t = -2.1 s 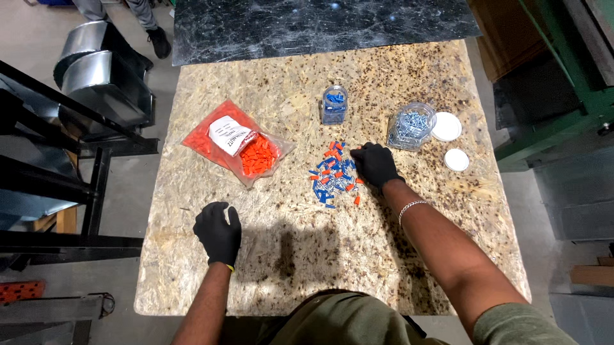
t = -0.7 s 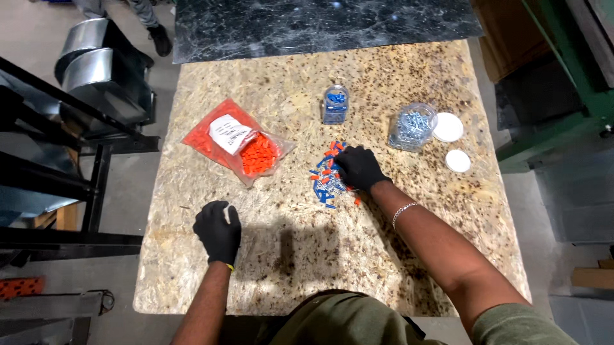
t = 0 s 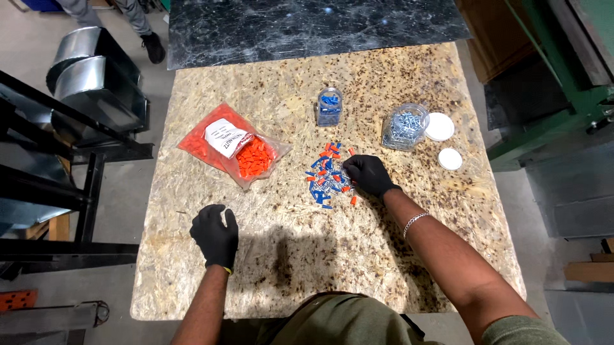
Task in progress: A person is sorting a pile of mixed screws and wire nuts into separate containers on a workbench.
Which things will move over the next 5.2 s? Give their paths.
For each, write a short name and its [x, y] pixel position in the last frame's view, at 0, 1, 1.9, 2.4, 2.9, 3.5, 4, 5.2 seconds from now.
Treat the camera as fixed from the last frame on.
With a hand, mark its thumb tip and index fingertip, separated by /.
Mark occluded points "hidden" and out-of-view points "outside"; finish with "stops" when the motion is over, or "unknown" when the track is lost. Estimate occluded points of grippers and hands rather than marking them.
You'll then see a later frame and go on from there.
orange wire nut: hidden hidden hidden hidden hidden [322, 154] [322, 154] [292, 148]
right hand: [348, 166]/[346, 168] [383, 135]/[383, 133] [341, 146]/[345, 146] [315, 119]/[317, 126] [332, 160]/[332, 156] [341, 168]/[341, 166] [341, 95]/[341, 99] [301, 146]/[300, 145]

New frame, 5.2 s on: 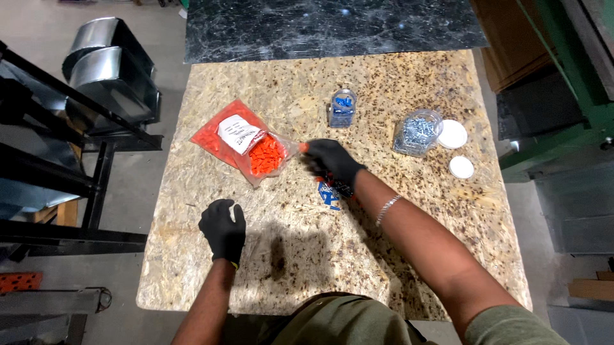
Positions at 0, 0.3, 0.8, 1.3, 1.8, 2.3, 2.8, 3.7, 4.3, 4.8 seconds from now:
right hand: [312, 146]/[312, 144] [338, 147]/[336, 143] [338, 168]/[342, 167] [343, 161]/[347, 163] [326, 137]/[326, 134] [346, 181]/[346, 173] [345, 186]/[346, 184] [344, 182]/[347, 181] [431, 128]/[426, 131] [348, 181]/[351, 182]

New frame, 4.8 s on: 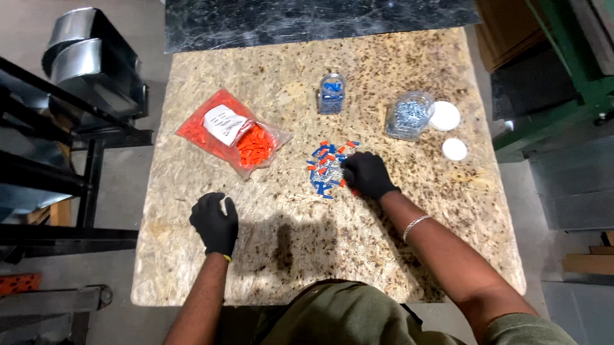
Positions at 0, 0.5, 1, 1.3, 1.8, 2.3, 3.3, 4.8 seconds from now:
right hand: [341, 169]/[344, 169] [353, 166]/[350, 167] [414, 113]/[413, 102] [332, 177]/[335, 173] [332, 165]/[337, 166] [425, 101]/[425, 100] [336, 169]/[338, 167] [335, 159]/[338, 160]

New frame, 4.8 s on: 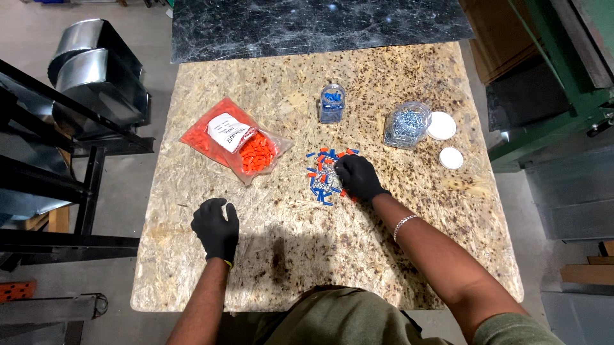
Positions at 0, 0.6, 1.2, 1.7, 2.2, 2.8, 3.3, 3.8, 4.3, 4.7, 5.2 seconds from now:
right hand: [335, 168]/[338, 169] [352, 163]/[346, 160] [412, 127]/[405, 120] [332, 173]/[335, 173] [349, 160]/[345, 155] [382, 170]/[381, 165] [339, 163]/[342, 167] [333, 149]/[332, 147] [333, 174]/[333, 172] [348, 161]/[347, 161] [427, 107]/[427, 100]

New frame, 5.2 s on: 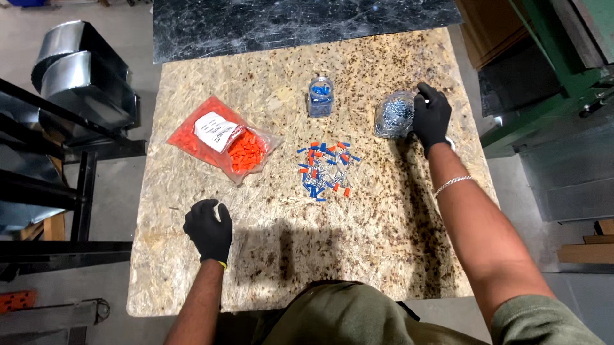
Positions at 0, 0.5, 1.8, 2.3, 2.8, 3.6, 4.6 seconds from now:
right hand: [416, 95]/[416, 87] [319, 172]/[321, 171] [336, 149]/[331, 150] [382, 124]/[382, 120] [323, 168]/[321, 167] [340, 165]/[339, 159] [320, 173]/[327, 170]

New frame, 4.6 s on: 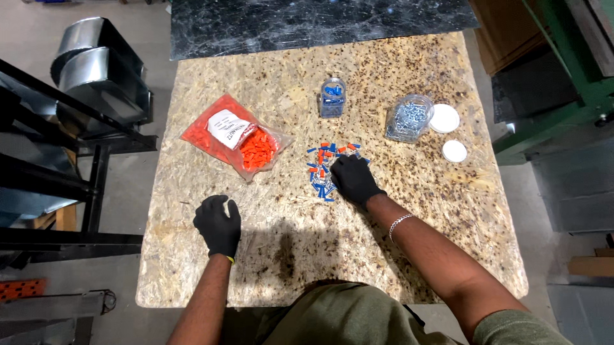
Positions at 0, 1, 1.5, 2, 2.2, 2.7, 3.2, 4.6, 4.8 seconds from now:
right hand: [330, 175]/[337, 172] [427, 108]/[426, 106] [334, 163]/[336, 158] [330, 161]/[334, 160] [363, 138]/[362, 142] [364, 141]/[367, 141] [332, 156]/[337, 155] [342, 138]/[337, 130] [327, 142]/[321, 138]

